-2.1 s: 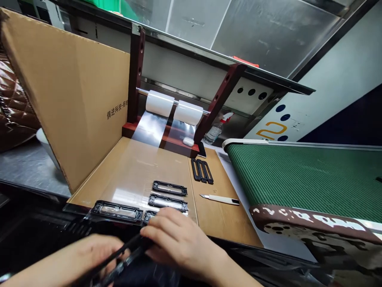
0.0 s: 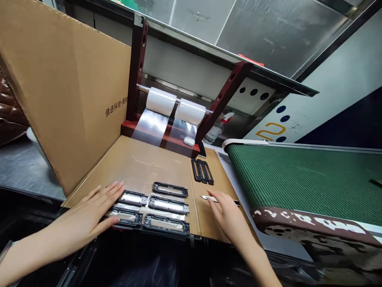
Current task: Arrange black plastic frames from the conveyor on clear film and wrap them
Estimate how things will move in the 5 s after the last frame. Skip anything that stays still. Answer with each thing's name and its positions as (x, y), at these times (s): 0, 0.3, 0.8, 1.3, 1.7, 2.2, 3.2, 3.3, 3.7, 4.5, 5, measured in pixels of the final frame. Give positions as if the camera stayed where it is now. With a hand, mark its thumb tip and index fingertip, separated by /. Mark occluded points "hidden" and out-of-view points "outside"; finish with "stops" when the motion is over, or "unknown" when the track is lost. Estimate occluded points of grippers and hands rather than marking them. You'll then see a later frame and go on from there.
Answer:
silver utility knife: (220, 200) (220, 200) (208, 208) (198, 211) (190, 213) (181, 216) hidden hidden hidden hidden (213, 206)
left hand: (116, 215)/(125, 188) (111, 209)/(123, 187) (140, 211)/(154, 191) (143, 216)/(157, 191) (144, 219)/(158, 194) (142, 219)/(156, 194) (151, 200)/(158, 181) (151, 200)/(158, 182) (153, 201)/(157, 182) (152, 200)/(157, 182) (152, 197)/(158, 180)
right hand: (208, 199)/(203, 191) (223, 203)/(215, 197) (207, 207)/(198, 199) (170, 216)/(163, 208) (172, 214)/(164, 209) (187, 216)/(177, 212) (192, 205)/(184, 198) (180, 200)/(173, 194) (170, 197)/(163, 191) (191, 201)/(184, 197) (214, 204)/(206, 201)

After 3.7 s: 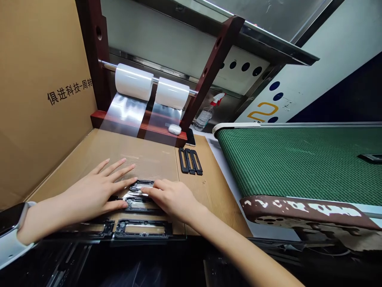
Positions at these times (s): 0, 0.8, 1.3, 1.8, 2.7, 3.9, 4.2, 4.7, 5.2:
black plastic frame: (87, 228) (87, 228) (87, 228) (87, 228) (87, 228) (87, 228) (85, 224) (68, 264) (83, 224)
silver utility knife: hidden hidden (199, 200) hidden hidden (215, 204) stops
left hand: (129, 203)/(137, 180) (128, 202)/(137, 179) (127, 199)/(137, 177) (51, 215)/(69, 188) (58, 213)/(74, 188) (51, 247)/(66, 238) (62, 244)/(76, 232) (32, 265)/(54, 243) (23, 248)/(51, 238)
right hand: (150, 195)/(143, 190) (174, 197)/(168, 193) (200, 198)/(192, 196) (118, 214)/(105, 205) (109, 213)/(95, 206) (158, 219)/(152, 201) (103, 238)/(99, 217) outside/(82, 267) (113, 236)/(105, 231)

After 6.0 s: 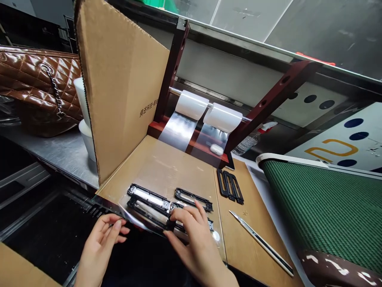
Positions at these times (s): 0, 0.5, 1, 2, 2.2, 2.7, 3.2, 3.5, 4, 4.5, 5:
black plastic frame: (149, 213) (141, 218) (140, 219) (131, 232) (131, 235) (134, 238) (133, 238) (132, 239) (130, 236) (131, 237) (124, 245)
left hand: (120, 219)/(118, 217) (118, 211)/(114, 213) (117, 210)/(114, 214) (103, 224)/(103, 232) (103, 225)/(103, 233) (105, 228)/(105, 234) (106, 226)/(106, 233) (99, 224)/(104, 227) (110, 241)/(127, 232) (100, 236)/(119, 224) (105, 233)/(118, 221)
right hand: (172, 228)/(170, 222) (161, 234)/(162, 225) (161, 236)/(161, 229) (154, 251)/(157, 246) (154, 255)/(157, 250) (154, 263)/(158, 258) (155, 265)/(156, 260) (153, 266)/(155, 261) (151, 263)/(153, 260) (153, 262)/(154, 259) (140, 276)/(146, 270)

